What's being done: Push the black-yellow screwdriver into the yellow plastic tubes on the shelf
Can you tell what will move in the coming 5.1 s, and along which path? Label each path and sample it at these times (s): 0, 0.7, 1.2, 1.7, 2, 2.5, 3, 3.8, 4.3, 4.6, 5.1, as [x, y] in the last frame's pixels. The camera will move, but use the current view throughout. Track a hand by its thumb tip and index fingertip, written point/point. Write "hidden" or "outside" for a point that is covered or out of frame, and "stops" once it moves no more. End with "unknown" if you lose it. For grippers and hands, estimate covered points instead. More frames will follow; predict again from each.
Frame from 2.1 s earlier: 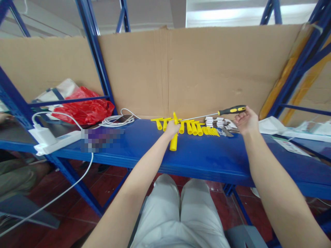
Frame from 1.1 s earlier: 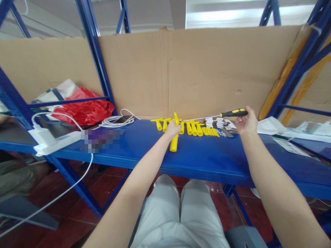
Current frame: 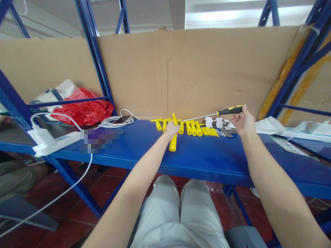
black-yellow screwdriver: [218, 113] [212, 120] [196, 133] [196, 136] stops
yellow plastic T-shaped tube handle: [174, 134] [169, 133] [172, 132] [175, 136] [176, 137] [176, 137] [186, 129] [191, 131] stops
left hand: [178, 127]/[180, 125] [171, 124]/[172, 121] [175, 123]/[173, 119] [180, 129]/[180, 120] [181, 131]/[185, 123] [182, 128]/[187, 122] [187, 130]/[194, 123] [190, 133]/[197, 130] stops
right hand: [242, 102]/[239, 111] [230, 106]/[231, 114] [203, 136]/[207, 131] [205, 142]/[208, 134] [207, 136]/[208, 134] [224, 134]/[220, 134] [223, 135]/[219, 134] [220, 136]/[219, 136] unknown

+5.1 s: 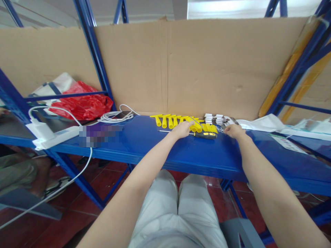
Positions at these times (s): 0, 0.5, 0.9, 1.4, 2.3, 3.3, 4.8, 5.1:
yellow plastic T-shaped tube handle: [190, 127] [189, 127] [190, 127] [190, 126] [190, 124] [189, 124] hidden [180, 129]
right hand: [224, 132]/[223, 132] [222, 134]/[223, 135] [208, 122]/[208, 124] [197, 123]/[199, 126] [197, 121]/[197, 122] [195, 118]/[199, 124] [224, 128]/[223, 129] [223, 131]/[221, 132]

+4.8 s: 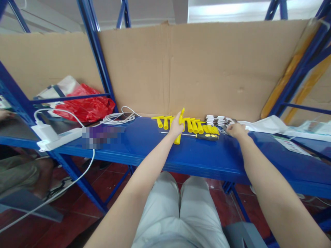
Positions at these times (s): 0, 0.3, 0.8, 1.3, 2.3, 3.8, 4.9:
black-yellow screwdriver: [197, 136] [197, 136] [197, 136] [197, 136] [197, 136] [197, 136] [206, 123]
yellow plastic T-shaped tube handle: hidden [182, 130] [183, 132] [187, 135] [188, 137] [189, 134] [182, 131]

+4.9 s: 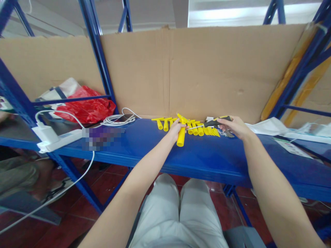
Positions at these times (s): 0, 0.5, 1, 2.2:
black-yellow screwdriver: [206, 125] [228, 120] [233, 118] [229, 117]
right hand: [214, 120]/[219, 123] [248, 107]/[250, 112] [256, 109]/[258, 112] [250, 107]/[251, 114]

